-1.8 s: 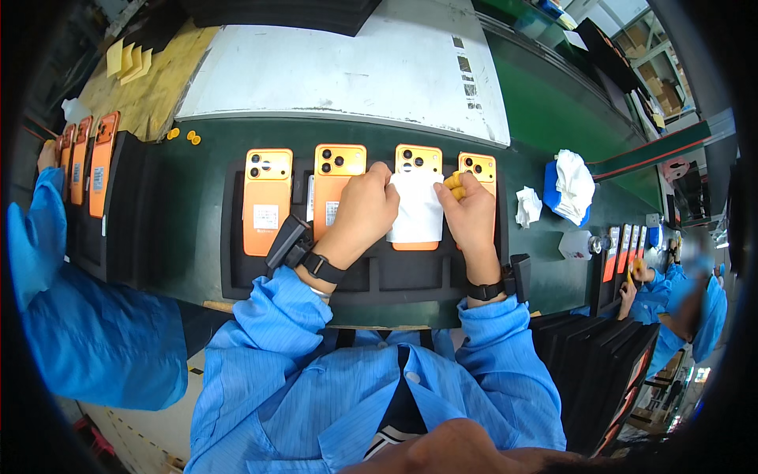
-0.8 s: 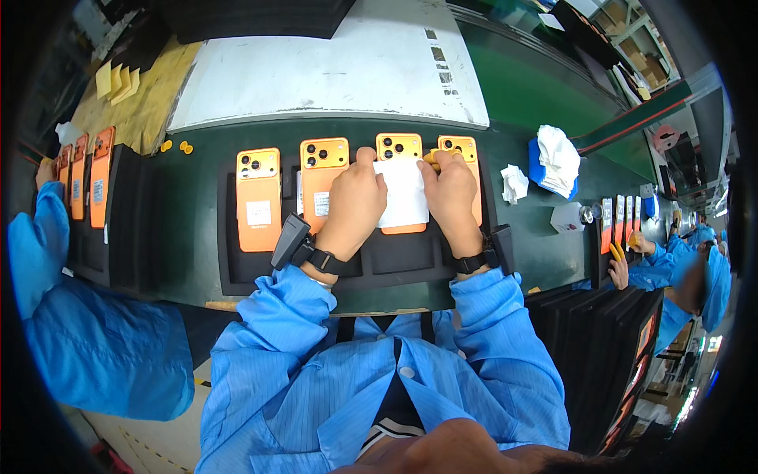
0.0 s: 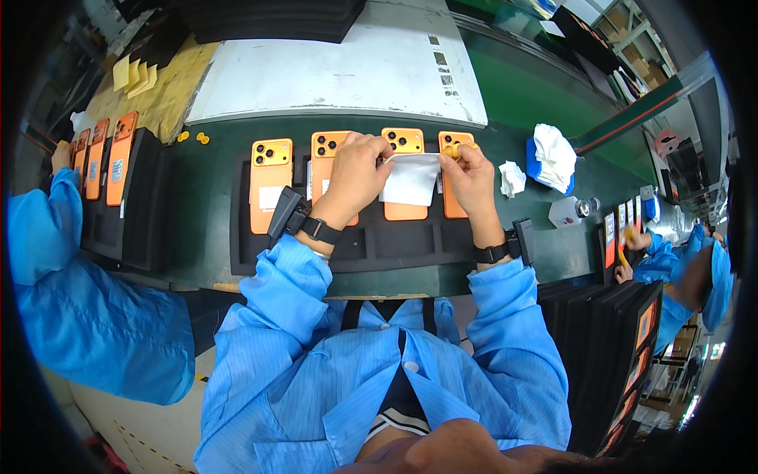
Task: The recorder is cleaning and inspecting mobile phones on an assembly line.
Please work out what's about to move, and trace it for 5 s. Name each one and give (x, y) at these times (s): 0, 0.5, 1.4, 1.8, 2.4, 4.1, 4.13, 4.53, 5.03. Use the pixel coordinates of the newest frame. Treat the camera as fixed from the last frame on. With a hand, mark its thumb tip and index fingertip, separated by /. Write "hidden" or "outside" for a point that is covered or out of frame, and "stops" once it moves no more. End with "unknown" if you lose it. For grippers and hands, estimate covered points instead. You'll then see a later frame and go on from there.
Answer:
white cleaning wipe: (411, 179) (413, 201) (407, 202) (406, 201) (414, 203) (410, 211) (412, 215) (423, 225) (445, 225)
left hand: (389, 164)/(388, 157) (392, 184)/(389, 183) (379, 219)/(383, 213) (392, 221)/(381, 216) (401, 197)/(402, 187) (405, 209)/(402, 177) (399, 208)/(393, 171) (410, 208)/(406, 209) (437, 215)/(433, 216)
right hand: (440, 158)/(446, 158) (449, 177)/(451, 177) (433, 207)/(438, 201) (433, 197)/(438, 186) (425, 195)/(429, 184) (421, 204)/(419, 197) (420, 205)/(417, 197) (431, 213)/(427, 207) (452, 221)/(450, 203)

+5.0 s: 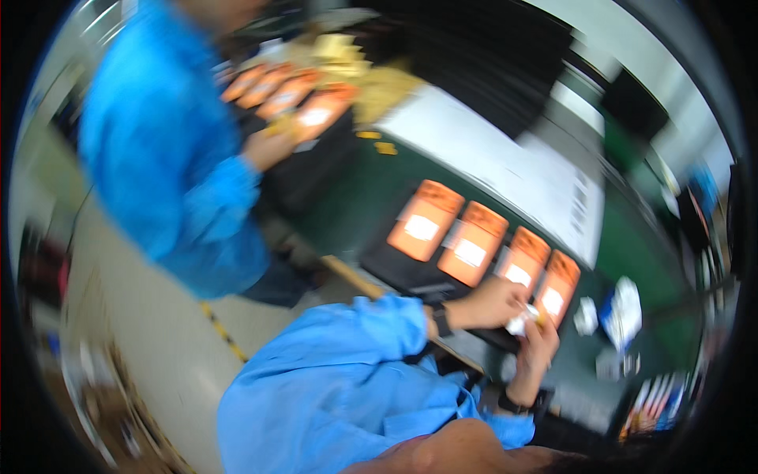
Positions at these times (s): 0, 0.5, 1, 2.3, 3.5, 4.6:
white cleaning wipe: (521, 320) (500, 277) (542, 307) (624, 358) (619, 361) (549, 261)
left hand: (522, 309)/(518, 308) (497, 270)/(493, 271) (491, 304)/(493, 299) (473, 306)/(477, 302) (470, 306)/(475, 303) (496, 360)/(524, 339)
right hand: (527, 320)/(531, 307) (495, 286)/(501, 284) (540, 318)/(546, 312) (624, 361)/(623, 365) (622, 313)/(627, 303) (552, 279)/(553, 268)

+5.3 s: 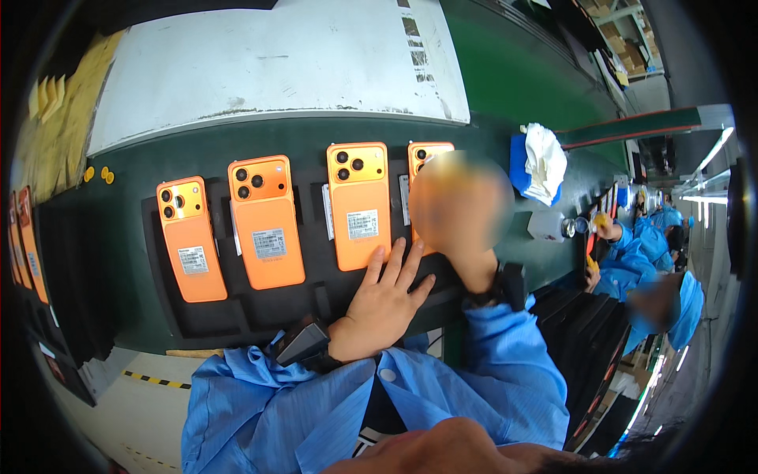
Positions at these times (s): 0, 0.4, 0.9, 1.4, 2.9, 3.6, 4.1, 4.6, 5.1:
white cleaning wipe: (423, 157) (427, 158) (354, 180) (354, 158) (248, 173) (272, 181) (181, 209) (171, 180) (188, 189)
left hand: (412, 306)/(429, 277) (413, 307)/(429, 278) (411, 299)/(421, 274) (420, 297)/(429, 273) (369, 324)/(357, 271) (366, 319)/(353, 273) (286, 300)/(266, 265) stops
right hand: (448, 190)/(440, 176) (443, 184)/(438, 170) (375, 202)/(361, 185) (379, 181)/(366, 167) (275, 192)/(263, 177) (298, 204)/(285, 189) (203, 223)/(196, 213) (199, 195)/(194, 187) (211, 209)/(209, 200)

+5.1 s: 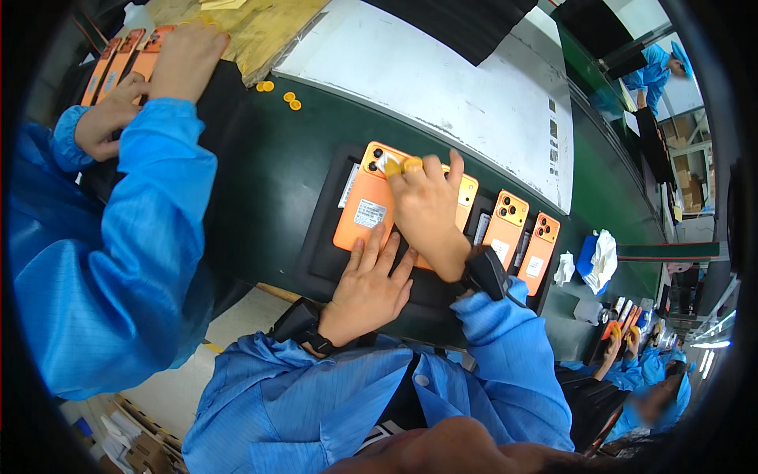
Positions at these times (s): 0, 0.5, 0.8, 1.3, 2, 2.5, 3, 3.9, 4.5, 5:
white cleaning wipe: (386, 162) (411, 138) (562, 249) (551, 271) (553, 279) (552, 279) (554, 284) (555, 281) (561, 282) (565, 301)
black foam tray with orange phones: (426, 249) (426, 249) (426, 249) (429, 243) (439, 261) (438, 265) (430, 264) (416, 268) (404, 256) (415, 242)
left hand: (411, 284)/(415, 252) (399, 275)/(406, 246) (377, 257)/(384, 232) (330, 170)/(317, 144) (330, 186)/(325, 158) (322, 186)/(323, 157) (310, 183)/(309, 153) (300, 177)/(298, 150) (300, 172)/(300, 150) (313, 164)/(314, 144)
right hand: (400, 188)/(398, 181) (418, 161)/(413, 150) (548, 254)/(553, 245) (545, 274)/(549, 264) (554, 292)/(558, 280) (552, 293)/(556, 282) (549, 300)/(554, 285) (545, 297)/(553, 285) (550, 290)/(558, 282) (558, 300)/(561, 296)

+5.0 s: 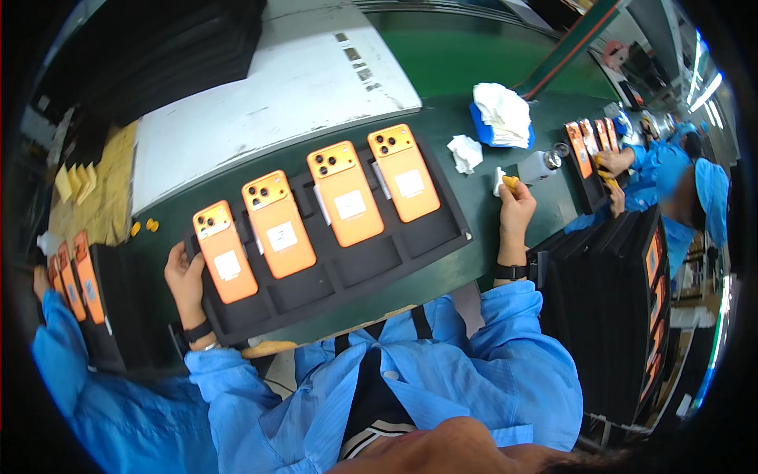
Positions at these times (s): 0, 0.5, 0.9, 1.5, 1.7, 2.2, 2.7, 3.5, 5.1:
black foam tray with orange phones: (329, 243) (318, 252) (308, 279) (301, 284) (310, 278) (297, 334) (342, 284) (369, 83) (485, 72)
black foam tray with orange phones: (80, 302) (80, 302) (80, 302) (80, 302) (80, 302) (80, 302) (80, 302) (80, 302) (237, 165)
left hand: (198, 255)/(191, 241) (203, 269)/(193, 256) (220, 290)/(202, 275) (219, 272)/(197, 261) (219, 263)/(208, 255) (206, 303)/(192, 282) (182, 293)/(176, 268) (251, 112)/(254, 110) (235, 216)/(221, 199)
right hand: (500, 184)/(501, 177) (502, 180)/(505, 174) (504, 176)/(507, 172) (454, 209)/(469, 191) (456, 191)/(467, 182) (458, 222)/(467, 210) (440, 170)/(451, 160) (380, 171)/(382, 157) (365, 187)/(362, 169)

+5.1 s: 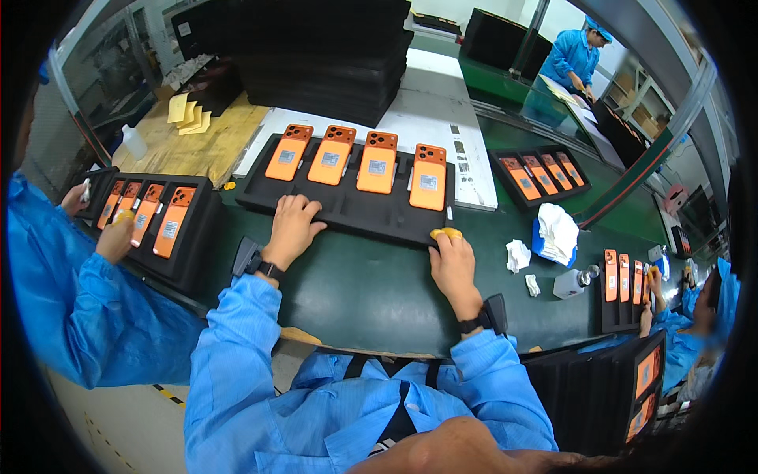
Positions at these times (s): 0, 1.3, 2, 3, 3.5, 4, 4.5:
black foam tray with orange phones: (349, 187) (379, 287) stops
orange smartphone: (378, 162) (413, 254) (419, 250) (424, 251) (427, 254) (423, 281) (421, 290)
orange smartphone: (429, 178) (470, 270) (468, 269) (432, 254) (437, 256) (433, 282) (432, 293)
left hand: (322, 225)/(319, 206) (425, 293)/(423, 249) (418, 279)/(390, 232) (424, 270)/(413, 243) (428, 277)/(423, 240) (423, 306)/(417, 257) (401, 307)/(420, 271)
right hand: (432, 251)/(436, 235) (445, 301)/(464, 271) (452, 292)/(472, 259) (436, 256)/(437, 244) (439, 261)/(438, 237) (428, 293)/(441, 265) (429, 298)/(437, 266)

